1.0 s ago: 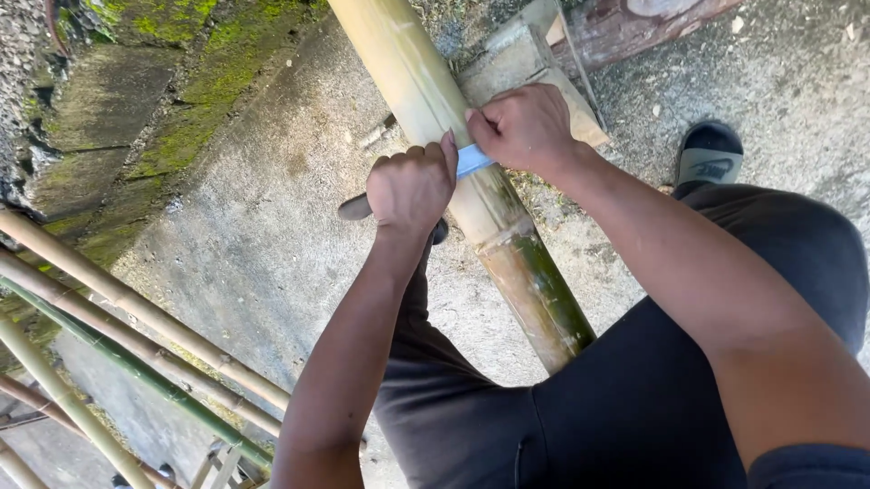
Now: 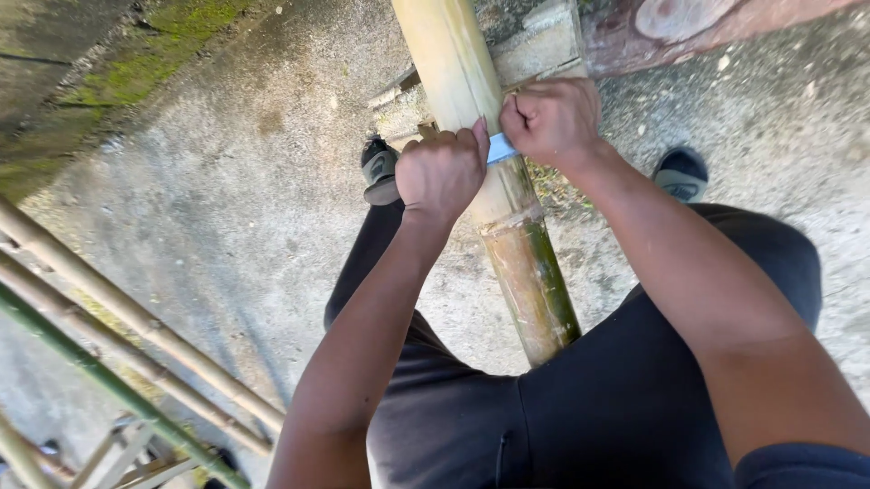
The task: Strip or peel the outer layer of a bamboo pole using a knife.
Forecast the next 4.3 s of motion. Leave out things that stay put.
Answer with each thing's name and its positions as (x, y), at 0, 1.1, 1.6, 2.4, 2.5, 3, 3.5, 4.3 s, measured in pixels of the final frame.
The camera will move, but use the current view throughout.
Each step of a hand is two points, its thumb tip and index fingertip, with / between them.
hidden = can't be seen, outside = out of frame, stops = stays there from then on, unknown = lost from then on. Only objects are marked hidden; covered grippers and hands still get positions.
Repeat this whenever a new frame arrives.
knife with dark handle: (496, 148) (500, 137) (504, 138) (514, 159) (512, 164) (512, 156) (514, 168) (514, 177)
left hand: (483, 121)/(461, 154) (493, 118)/(457, 174) (495, 123)/(461, 179) (504, 147)/(467, 196) (501, 150)/(472, 199) (502, 143)/(471, 198) (507, 159)/(475, 211) (505, 163)/(475, 216)
right hand: (509, 100)/(529, 127) (519, 75)/(538, 106) (517, 80)/(533, 111) (530, 99)/(548, 131) (528, 105)/(548, 133) (524, 99)/(543, 125) (523, 112)/(546, 136) (523, 123)/(547, 146)

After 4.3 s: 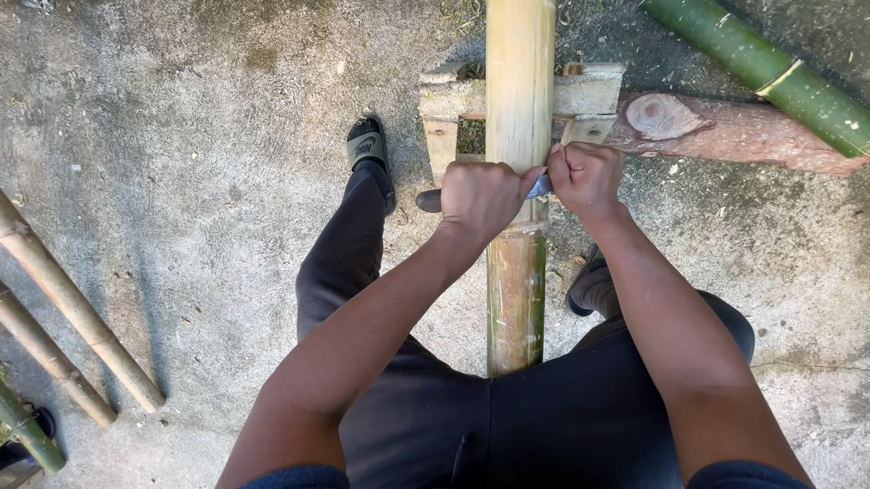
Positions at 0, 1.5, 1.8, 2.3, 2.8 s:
knife with dark handle: (537, 187) (539, 157) (538, 167) (538, 212) (537, 158)
left hand: (540, 171)/(495, 210) (547, 140)/(499, 179) (545, 148)/(498, 187) (544, 195)/(500, 232) (547, 134)/(501, 175)
right hand: (557, 145)/(567, 172) (557, 107)/(554, 139) (557, 120)/(555, 145) (556, 167)/(562, 197) (563, 108)/(556, 141)

